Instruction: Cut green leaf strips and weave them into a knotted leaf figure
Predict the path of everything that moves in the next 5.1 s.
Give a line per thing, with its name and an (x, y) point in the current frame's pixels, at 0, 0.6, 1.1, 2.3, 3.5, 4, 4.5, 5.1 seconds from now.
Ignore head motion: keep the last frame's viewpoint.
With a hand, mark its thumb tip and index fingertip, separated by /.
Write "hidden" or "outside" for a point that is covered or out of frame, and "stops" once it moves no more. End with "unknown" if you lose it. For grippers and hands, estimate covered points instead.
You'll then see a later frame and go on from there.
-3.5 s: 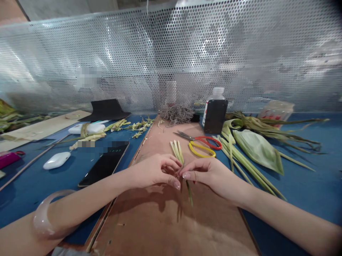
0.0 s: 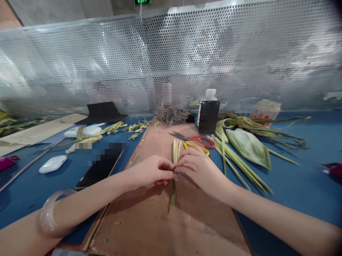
left hand: (181, 177)/(175, 182) (181, 173)/(175, 180) (178, 172)/(174, 177) (178, 172)/(175, 178) (178, 172)/(174, 177) (178, 174)/(176, 175) (177, 178)/(176, 175) (176, 177)/(174, 173)
right hand: (176, 168)/(176, 172) (183, 170)/(180, 177) (181, 177)/(177, 180) stops

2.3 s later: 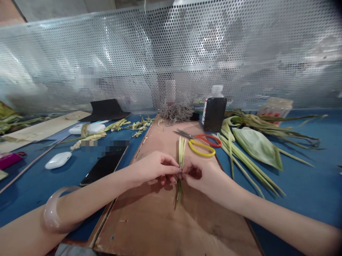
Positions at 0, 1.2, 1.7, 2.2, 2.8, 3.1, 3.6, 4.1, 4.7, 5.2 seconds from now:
tied bundle of green leaf strips: (181, 171) (180, 170) (181, 171) (181, 172) (181, 171) (180, 171) (180, 170) (179, 170) (180, 170) (175, 165)
left hand: (184, 171)/(180, 176) (183, 170)/(179, 176) (184, 173)/(181, 174) (182, 176)/(181, 173) (182, 175)/(179, 171) (184, 176)/(179, 171) (184, 175)/(178, 170) (182, 176)/(178, 169) (182, 173)/(178, 167) (175, 166)/(171, 162)
right hand: (188, 176)/(185, 177) (187, 177)/(187, 180) (188, 177)/(185, 179) (188, 176)/(185, 178) (188, 176)/(185, 179) (188, 177)/(182, 179) (186, 176)/(187, 178) (186, 174)/(188, 176) (188, 175)/(190, 182) (192, 177)/(192, 179)

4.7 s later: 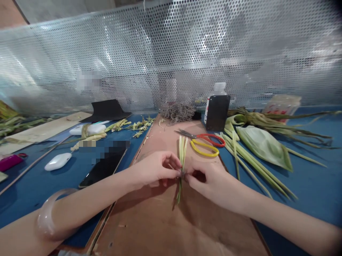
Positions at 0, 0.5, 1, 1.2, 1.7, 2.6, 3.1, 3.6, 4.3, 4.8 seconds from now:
tied bundle of green leaf strips: (182, 171) (177, 166) (177, 166) (177, 167) (179, 170) (185, 170) stops
left hand: (184, 175)/(179, 169) (176, 167)/(172, 163) (172, 167)/(175, 166) (169, 168)/(174, 170) (170, 171)/(173, 174) (169, 175)/(177, 172) (182, 174)/(181, 178) (182, 172)/(181, 176) (171, 174)/(176, 180) (174, 173)/(175, 180)
right hand: (191, 177)/(193, 184) (195, 178)/(195, 181) (198, 179)/(198, 180) (199, 179)/(199, 181) (202, 179)/(202, 182) (199, 178)/(200, 176) (191, 173)/(190, 177) (192, 171)/(191, 176) (198, 178)/(204, 189) (197, 178)/(201, 187)

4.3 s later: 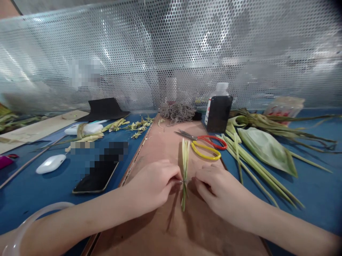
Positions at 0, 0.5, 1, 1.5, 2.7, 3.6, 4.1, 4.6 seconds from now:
red and yellow scissors: (201, 143) (201, 143) (201, 143) (201, 143) (201, 143) (201, 143) (201, 142) (212, 134)
left hand: (172, 180)/(177, 186) (175, 179)/(176, 186) (172, 182)/(171, 188) (178, 176)/(179, 181) (185, 181)/(189, 185) (192, 186)/(189, 188) (190, 181)/(189, 184) (188, 178)/(188, 166)
right hand: (201, 184)/(208, 196) (199, 183)/(204, 194) (195, 174)/(198, 186) (191, 179)/(187, 186) (198, 176)/(192, 185) (189, 170)/(199, 184) (207, 146)/(207, 144) (225, 140)/(223, 146)

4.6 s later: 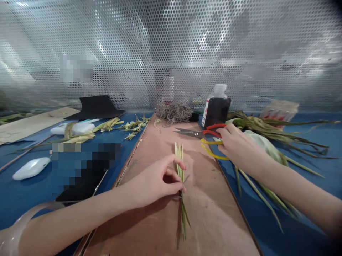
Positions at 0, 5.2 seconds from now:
tied bundle of green leaf strips: (181, 187) (173, 180)
left hand: (184, 187)/(184, 173) (176, 177)/(179, 175)

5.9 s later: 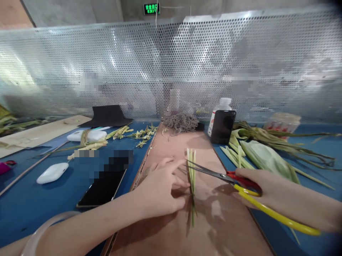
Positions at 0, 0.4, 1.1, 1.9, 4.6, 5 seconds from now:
tied bundle of green leaf strips: (192, 187) (193, 185) (191, 186) (186, 179) (195, 184) (194, 185)
red and yellow scissors: hidden hidden (231, 170) (234, 171) (226, 190) (223, 189)
left hand: (182, 195)/(189, 193) (188, 192)/(189, 197) (188, 188)/(187, 191) (180, 179)/(179, 183) (181, 179)/(175, 186) (180, 177)/(175, 184)

